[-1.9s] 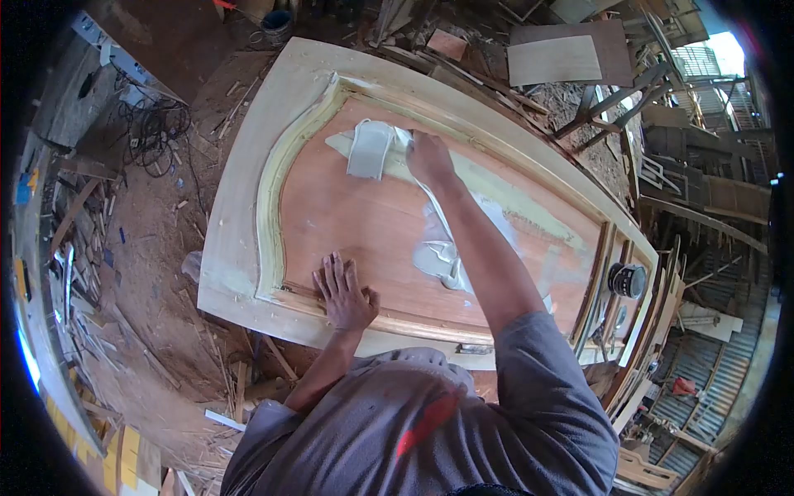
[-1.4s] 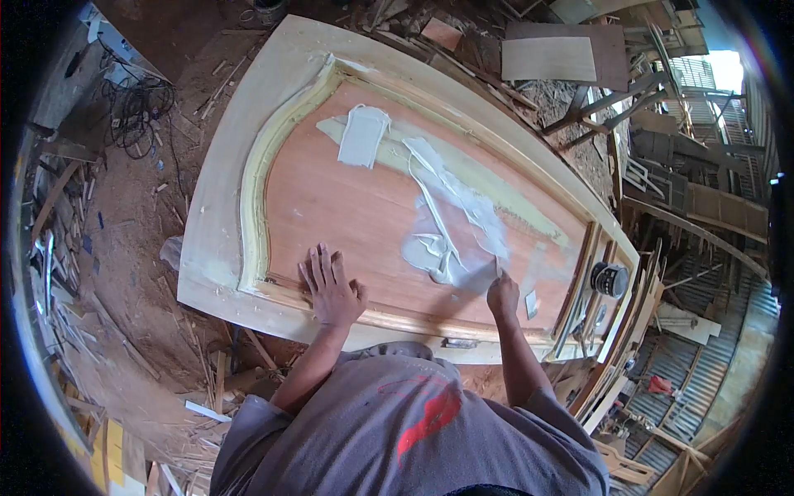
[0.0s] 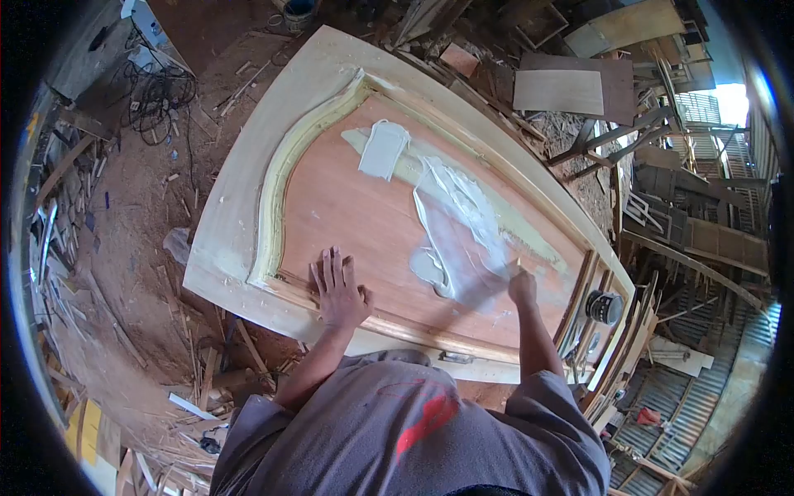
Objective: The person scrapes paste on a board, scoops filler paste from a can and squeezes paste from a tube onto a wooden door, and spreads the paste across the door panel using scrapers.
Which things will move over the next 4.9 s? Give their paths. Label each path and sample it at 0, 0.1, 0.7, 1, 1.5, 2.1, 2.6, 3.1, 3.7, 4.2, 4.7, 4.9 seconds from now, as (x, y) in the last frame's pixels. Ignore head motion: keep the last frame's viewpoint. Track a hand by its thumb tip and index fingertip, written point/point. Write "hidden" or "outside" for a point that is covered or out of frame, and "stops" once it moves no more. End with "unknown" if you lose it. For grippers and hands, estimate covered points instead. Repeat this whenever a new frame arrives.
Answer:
small metal scraper: (514, 269) (512, 300) (449, 187) (497, 230) (486, 334) (436, 245) (425, 177) (493, 290) (438, 198) (460, 299) (411, 220) (414, 184)
right hand: (514, 273)/(517, 270) (520, 286)/(512, 297) (460, 183)/(462, 185) (501, 241)/(499, 220) (493, 325)/(489, 333) (445, 235)/(442, 238) (424, 197)/(430, 179) (490, 302)/(492, 292) (450, 194)/(448, 198) (464, 294)/(460, 299) (424, 205)/(419, 208) (421, 181)/(423, 181)

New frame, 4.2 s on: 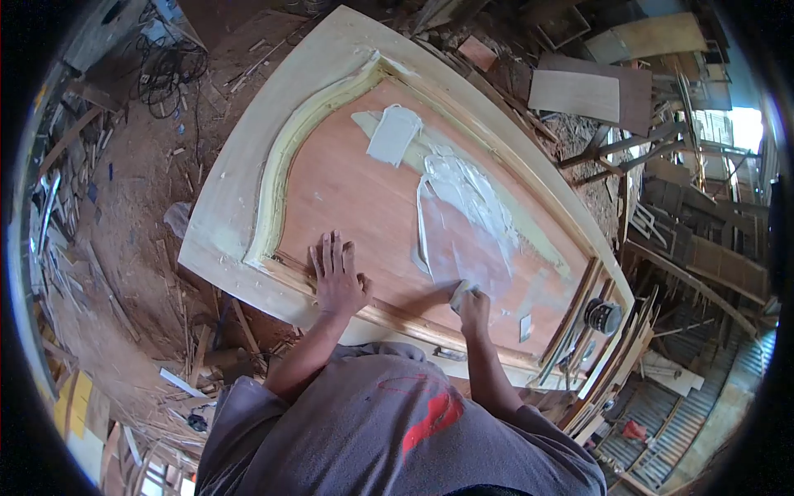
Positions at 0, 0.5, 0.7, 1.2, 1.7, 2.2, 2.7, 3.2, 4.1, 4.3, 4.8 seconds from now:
small metal scraper: (460, 295) (417, 210) (422, 173) (498, 226) (523, 254) (569, 280) (549, 303) (426, 295) (490, 293) (530, 283) (532, 310)
left hand: (361, 277)/(348, 244) (361, 278)/(349, 245) (361, 279)/(350, 247) (366, 281)/(354, 249) (370, 281)/(364, 253) stops
right hand: (464, 290)/(460, 295) (431, 195)/(427, 198) (430, 171)/(433, 170) (498, 229)/(501, 209) (521, 264)/(527, 247) (566, 285)/(565, 276) (548, 310)/(549, 297) (425, 309)/(422, 306) (486, 297)/(483, 292) (527, 282)/(527, 278) (532, 311)/(531, 309)

